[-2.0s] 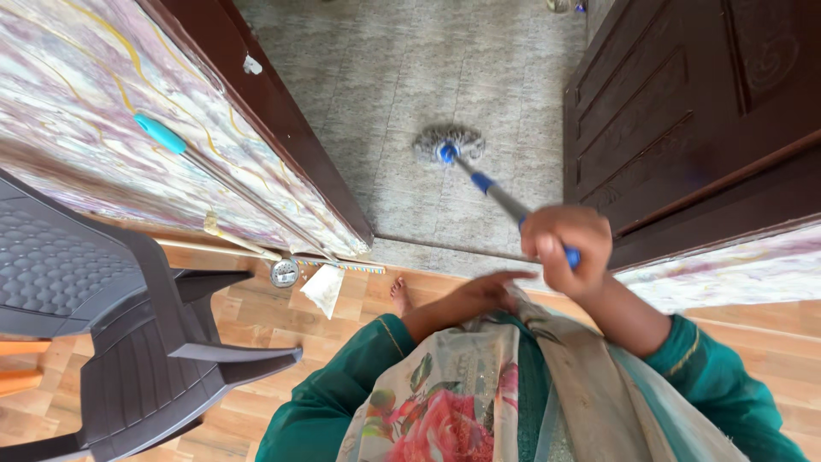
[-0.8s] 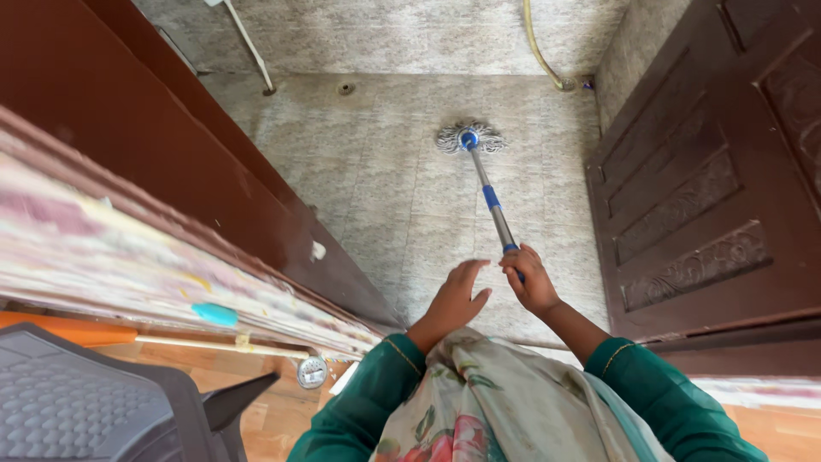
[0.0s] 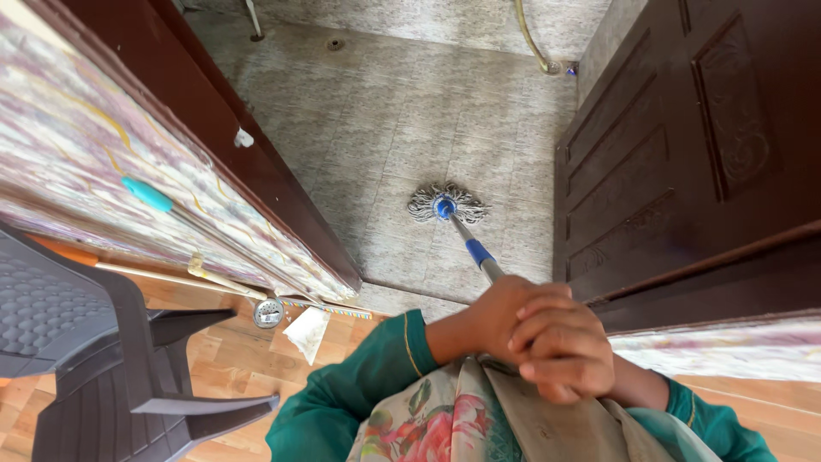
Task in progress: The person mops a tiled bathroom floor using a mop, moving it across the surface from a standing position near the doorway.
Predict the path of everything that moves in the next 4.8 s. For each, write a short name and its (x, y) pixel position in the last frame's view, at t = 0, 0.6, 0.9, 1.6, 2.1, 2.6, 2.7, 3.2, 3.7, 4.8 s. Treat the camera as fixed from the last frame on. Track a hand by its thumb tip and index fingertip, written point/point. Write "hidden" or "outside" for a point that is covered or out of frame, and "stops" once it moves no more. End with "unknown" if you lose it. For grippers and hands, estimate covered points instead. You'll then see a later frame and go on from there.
string mop with blue and silver handle: (477, 252) (442, 115) (443, 129) (452, 247) (420, 169) (423, 144) (425, 155) (437, 257) (411, 230) (430, 259)
left hand: (559, 361)/(564, 326) (476, 200)/(472, 182) (463, 210)/(461, 192) (520, 349)/(520, 320) (476, 272)/(484, 251) (453, 232)/(457, 207) (454, 243)/(455, 224) (518, 335)/(497, 320) (488, 339)/(487, 323) (502, 364)/(498, 343)
right hand: (528, 376)/(524, 363) (455, 191)/(456, 183) (442, 215)/(443, 196) (509, 360)/(509, 344) (447, 247)/(448, 244) (440, 227)/(442, 209) (446, 244)/(446, 226) (502, 343)/(496, 330) (456, 335)/(455, 323) (485, 360)/(481, 359)

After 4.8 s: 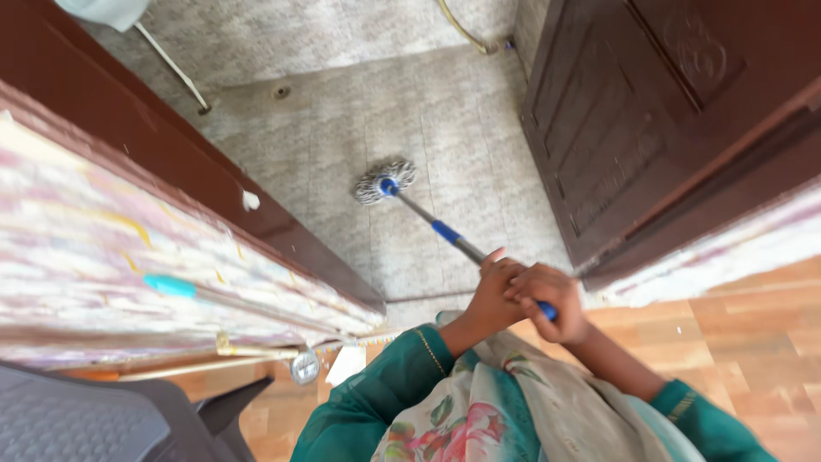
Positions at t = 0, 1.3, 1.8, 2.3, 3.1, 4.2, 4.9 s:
string mop with blue and silver handle: (445, 232) (471, 123) (537, 245) (596, 349) (504, 138) (580, 285) (470, 168)
left hand: (542, 303)/(531, 286) (515, 199)/(513, 169) (616, 336)/(603, 300) outside (526, 232)/(529, 215) (698, 389)/(665, 358) (515, 254)/(511, 235)
right hand: (526, 298)/(522, 299) (495, 183)/(497, 184) (608, 323)/(599, 328) outside (519, 214)/(522, 210) (702, 419)/(696, 404) (505, 256)/(504, 240)

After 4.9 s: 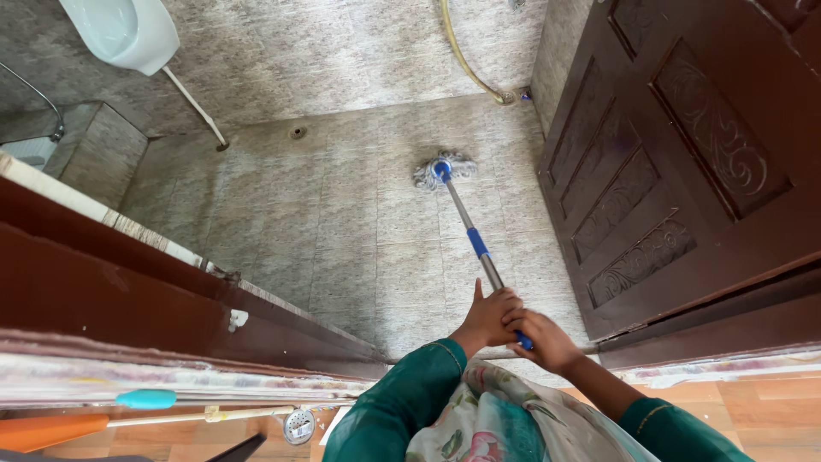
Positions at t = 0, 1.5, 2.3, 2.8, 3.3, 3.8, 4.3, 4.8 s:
string mop with blue and silver handle: (477, 241) (455, 337) (460, 431) outside (427, 276) (453, 285) outside (508, 333)
left hand: (520, 335)/(517, 313) (508, 444)/(509, 412) outside outside (478, 349)/(472, 307) (511, 354)/(510, 333) outside (582, 447)/(574, 397)
right hand: (510, 346)/(510, 328) outside outside outside (442, 362)/(444, 345) (487, 377)/(487, 362) outside outside/(555, 460)

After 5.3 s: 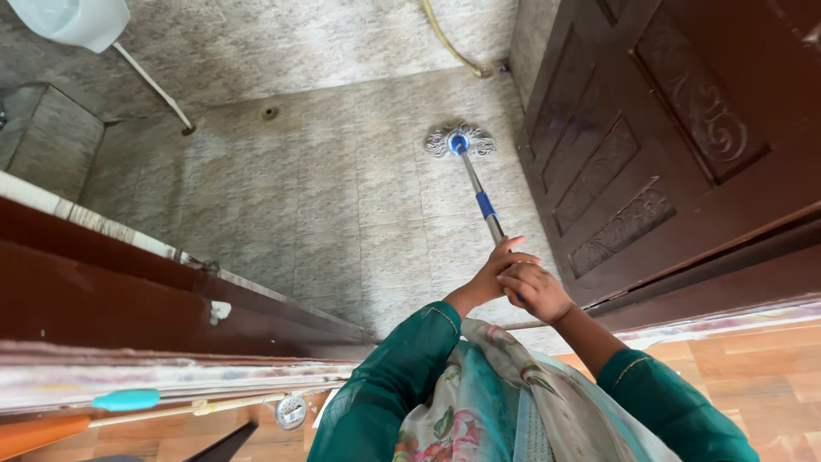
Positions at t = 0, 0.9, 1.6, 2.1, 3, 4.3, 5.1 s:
string mop with blue and silver handle: (485, 204) outside (516, 243) (541, 296) outside outside (382, 331)
left hand: (529, 284)/(534, 269) outside (566, 351)/(552, 339) (614, 410)/(594, 395) outside outside (487, 452)/(468, 438)
right hand: (505, 291)/(503, 279) outside (519, 300)/(515, 287) (543, 354)/(542, 335) outside outside (416, 387)/(427, 383)

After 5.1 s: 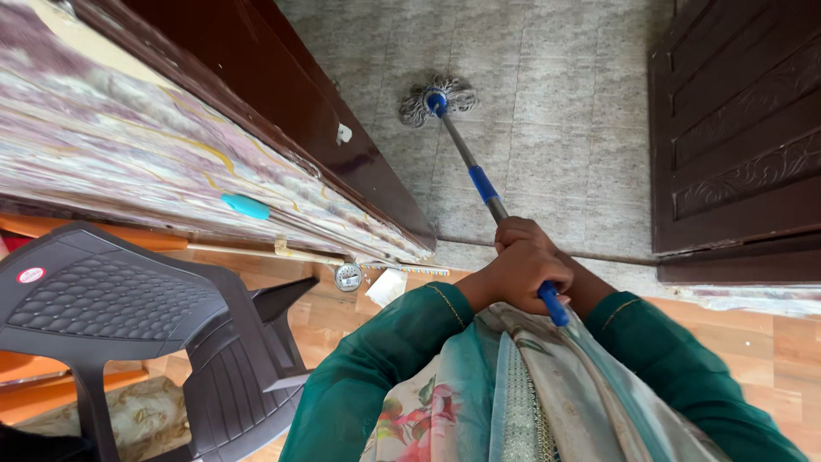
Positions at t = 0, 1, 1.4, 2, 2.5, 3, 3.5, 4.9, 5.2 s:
string mop with blue and silver handle: (482, 184) outside (660, 286) (658, 190) (814, 423) (807, 358) (690, 139) (602, 226) (546, 135)
left hand: (570, 306)/(551, 293) outside outside (691, 325)/(680, 307) outside outside outside (736, 411)/(709, 372) (613, 248)/(595, 234)
right hand: (497, 249)/(510, 248) outside (650, 374)/(674, 374) (633, 261)/(635, 250) outside outside (725, 221)/(730, 198) (624, 282)/(638, 290) (572, 224)/(578, 195)

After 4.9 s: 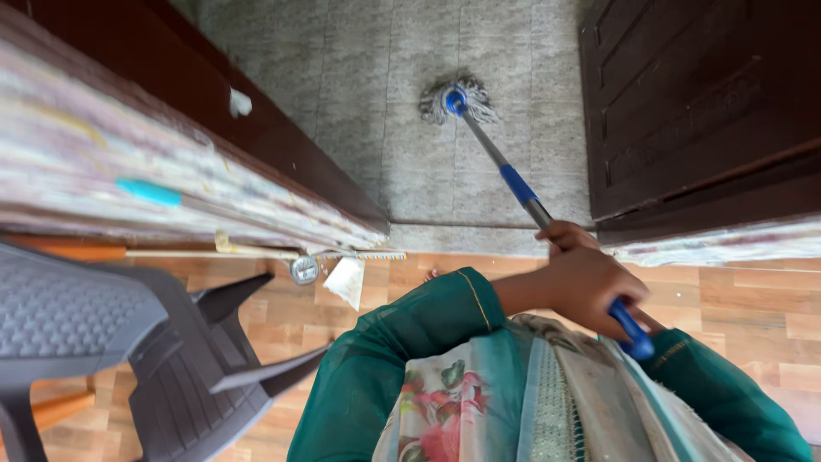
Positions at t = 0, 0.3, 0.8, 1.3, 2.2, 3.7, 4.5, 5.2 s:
string mop with blue and silver handle: (517, 185) (468, 104) (476, 210) (467, 385) (429, 178) (539, 134) (715, 407) (625, 93)
left hand: (632, 343)/(612, 312) (533, 209)/(517, 197) (595, 327)/(571, 313) outside (506, 303)/(499, 297) (555, 254)/(555, 248) outside (678, 239)/(657, 223)
right hand: (543, 240)/(557, 246) (501, 191)/(505, 164) (522, 277)/(535, 244) outside (458, 235)/(463, 238) (523, 213)/(527, 208) outside (629, 182)/(628, 169)

